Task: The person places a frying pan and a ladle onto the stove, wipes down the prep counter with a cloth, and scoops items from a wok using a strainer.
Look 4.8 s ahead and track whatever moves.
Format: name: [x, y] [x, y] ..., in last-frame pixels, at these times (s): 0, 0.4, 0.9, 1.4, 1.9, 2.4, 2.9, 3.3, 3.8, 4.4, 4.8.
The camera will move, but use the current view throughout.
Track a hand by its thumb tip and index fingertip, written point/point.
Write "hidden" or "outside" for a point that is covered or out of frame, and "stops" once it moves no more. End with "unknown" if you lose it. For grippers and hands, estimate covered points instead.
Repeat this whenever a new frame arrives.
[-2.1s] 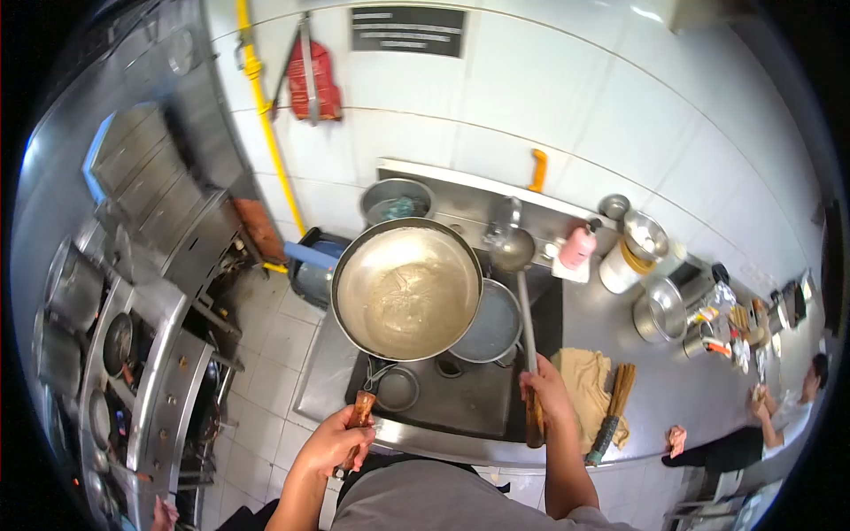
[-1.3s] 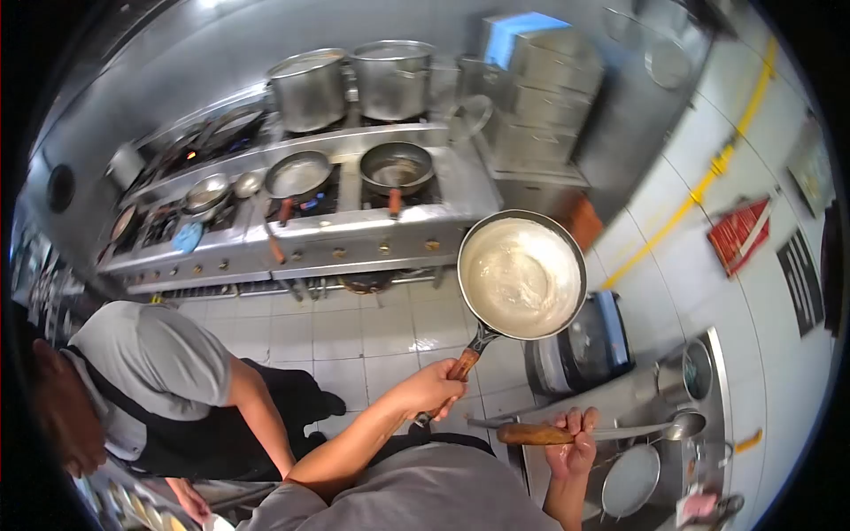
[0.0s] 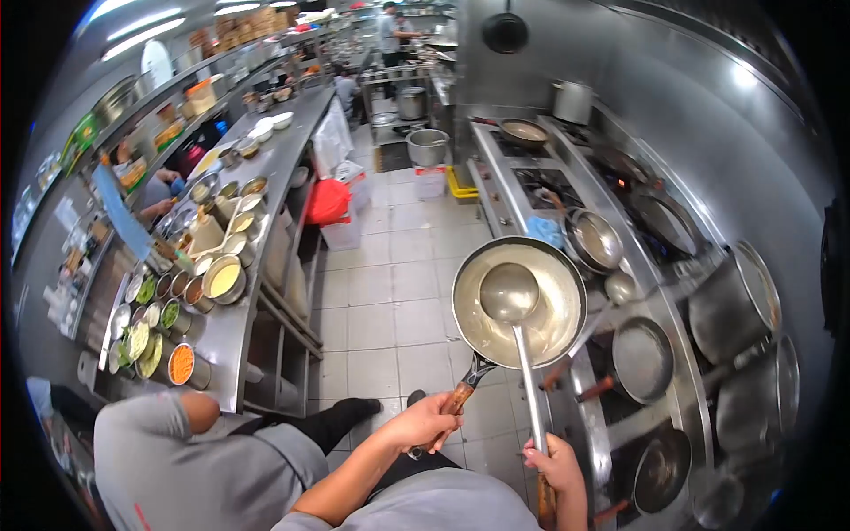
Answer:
pale frying pan with wooden handle: [519, 304] [442, 249] [438, 208] [464, 173] [495, 162] [530, 168] [550, 172] stops
steel ladle with wooden handle: [527, 372] [477, 298] [461, 237] [480, 199] [547, 181] stops
left hand: [463, 420]/[461, 412] [403, 315]/[400, 313] [404, 240]/[400, 242] [427, 184]/[426, 185] [449, 157]/[448, 158] [480, 150]/[479, 151] [508, 152]/[504, 154] [474, 173]/[476, 184] [408, 206]/[406, 211] [380, 211]/[382, 214] [363, 208]/[362, 213]
right hand: [529, 450]/[531, 446] [485, 324]/[484, 329] [481, 244]/[469, 255] [470, 237]/[467, 245] [482, 247]/[480, 253] [458, 246]/[456, 254] [479, 251]/[476, 257] [497, 237]/[496, 243] [493, 230]/[493, 236] [471, 217]/[471, 222] [446, 198]/[448, 202]

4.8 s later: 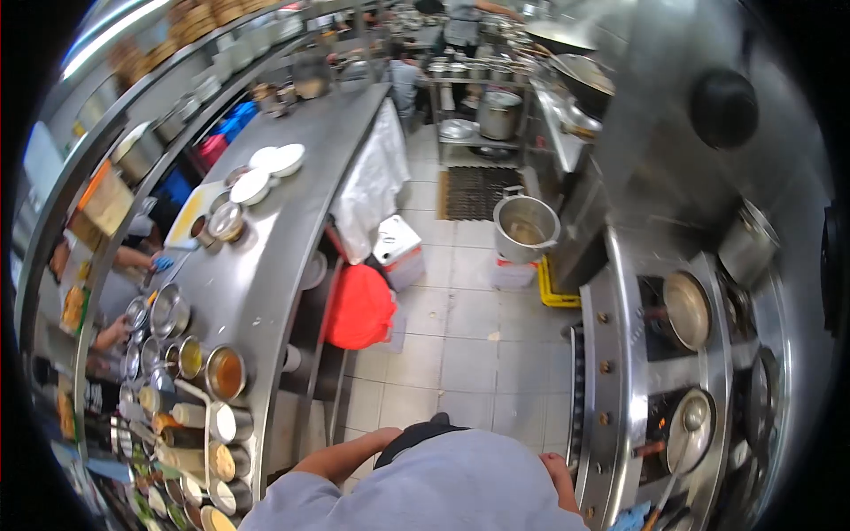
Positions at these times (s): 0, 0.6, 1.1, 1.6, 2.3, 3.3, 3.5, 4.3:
blue cloth: [632, 518] [632, 518] [632, 518] [632, 518] [629, 519] [574, 302] [451, 306] [278, 254]
left hand: [405, 446]/[404, 442] [389, 441]/[389, 439] [421, 381]/[414, 380] [395, 410]/[394, 412] [476, 389]/[474, 386] [351, 390]/[349, 391] [338, 403]/[338, 406] [357, 458]/[361, 461]
right hand: [541, 454]/[540, 454] [510, 392]/[512, 393] [505, 327]/[508, 329] [544, 422]/[542, 426] [632, 523]/[640, 530] [570, 299]/[573, 300] [441, 294]/[444, 294] [271, 261]/[267, 250]

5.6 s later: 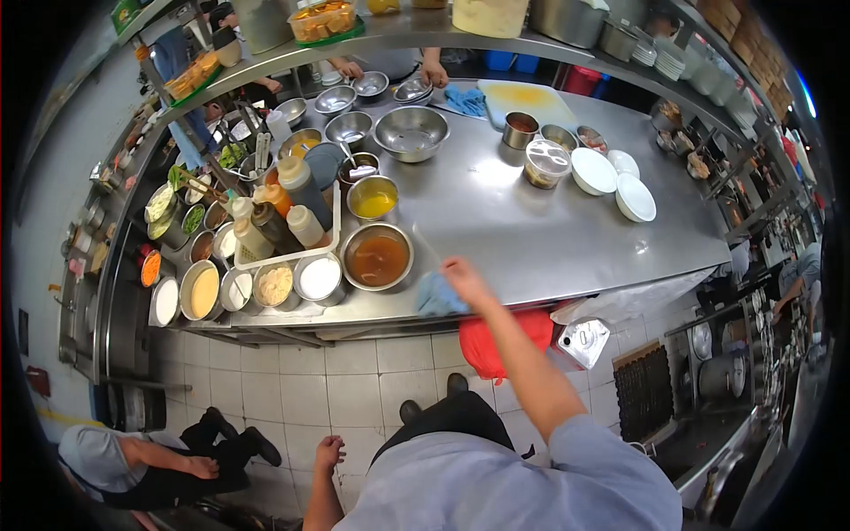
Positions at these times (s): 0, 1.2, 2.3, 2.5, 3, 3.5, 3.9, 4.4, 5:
blue cloth: [440, 295] [423, 291] [491, 285] [456, 302] [620, 247] [525, 273] [489, 230] [450, 166] [456, 166]
left hand: [340, 437]/[341, 436] [369, 469]/[372, 472] [341, 453]/[340, 446] [335, 405]/[336, 406] [424, 450]/[424, 452] [428, 418]/[426, 419] [394, 389]/[394, 390] [334, 406]/[336, 409] [340, 418]/[340, 420]
right hand: [443, 269]/[445, 265] [416, 304]/[404, 292] [491, 284]/[493, 271] [442, 312]/[433, 298] [617, 249]/[623, 239] [513, 288]/[506, 270] [479, 241]/[469, 232] [448, 166]/[450, 164] [444, 160]/[444, 157]

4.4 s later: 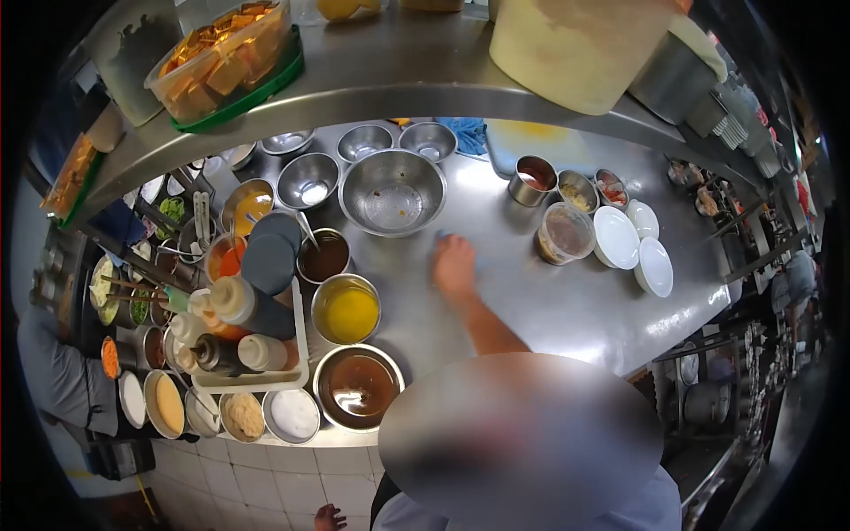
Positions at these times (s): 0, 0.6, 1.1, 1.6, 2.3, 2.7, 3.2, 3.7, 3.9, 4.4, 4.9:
blue cloth: [446, 247] [455, 247] [518, 262] [577, 307] [633, 354] [609, 379] [638, 426] outside outside outside outside
left hand: [330, 502]/[331, 501] [337, 509]/[336, 507] [339, 493]/[341, 492] [348, 486]/[346, 485] [421, 499]/[416, 496] [431, 498]/[428, 494] [495, 457]/[492, 456] [482, 446]/[474, 443] [484, 450]/[478, 445] [468, 504]/[466, 501] [457, 525]/[459, 522]
right hand: [444, 247]/[446, 242] [438, 239]/[437, 232] [516, 256]/[517, 248] [568, 317]/[563, 315] [634, 358]/[636, 350] [609, 382]/[610, 379] [641, 423]/[642, 419] outside outside outside outside

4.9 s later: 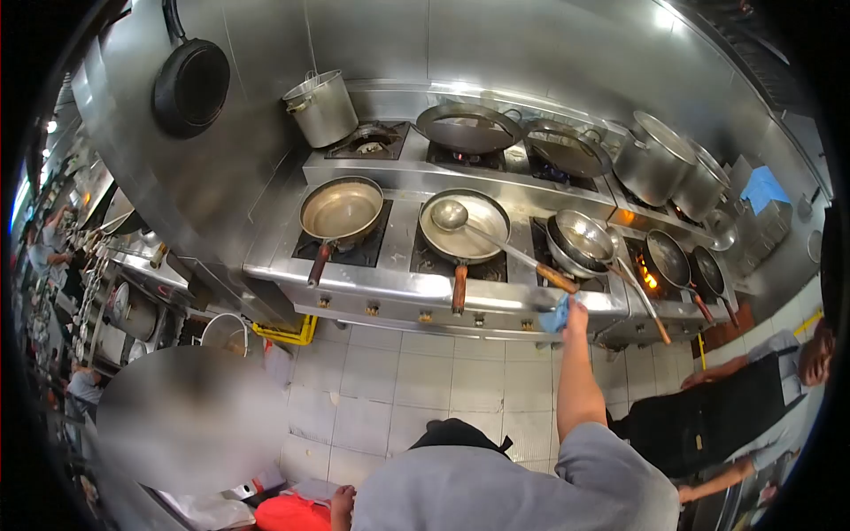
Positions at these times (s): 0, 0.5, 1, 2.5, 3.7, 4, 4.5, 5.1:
blue cloth: [555, 315] [560, 291] stops
left hand: [353, 486]/[351, 483] [373, 475]/[372, 473] [365, 476]/[364, 477] outside outside outside outside outside
right hand: [571, 294]/[569, 295] [553, 295]/[555, 289] [487, 386]/[489, 389] [294, 469]/[298, 464] [266, 502]/[269, 502] [277, 497]/[279, 489] outside outside

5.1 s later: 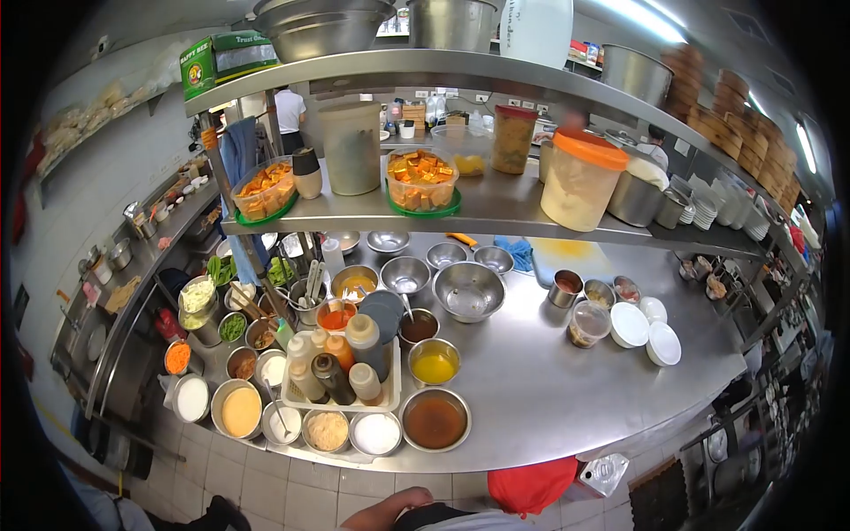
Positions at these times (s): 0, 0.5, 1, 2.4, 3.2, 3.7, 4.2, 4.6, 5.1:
left hand: [433, 498]/[431, 498] [427, 506]/[414, 510] [454, 530]/[446, 524] outside outside [505, 526]/[500, 526] outside outside [365, 521]/[367, 521]
right hand: [529, 520]/[532, 519] outside outside outside outside outside outside outside [504, 523]/[504, 523]

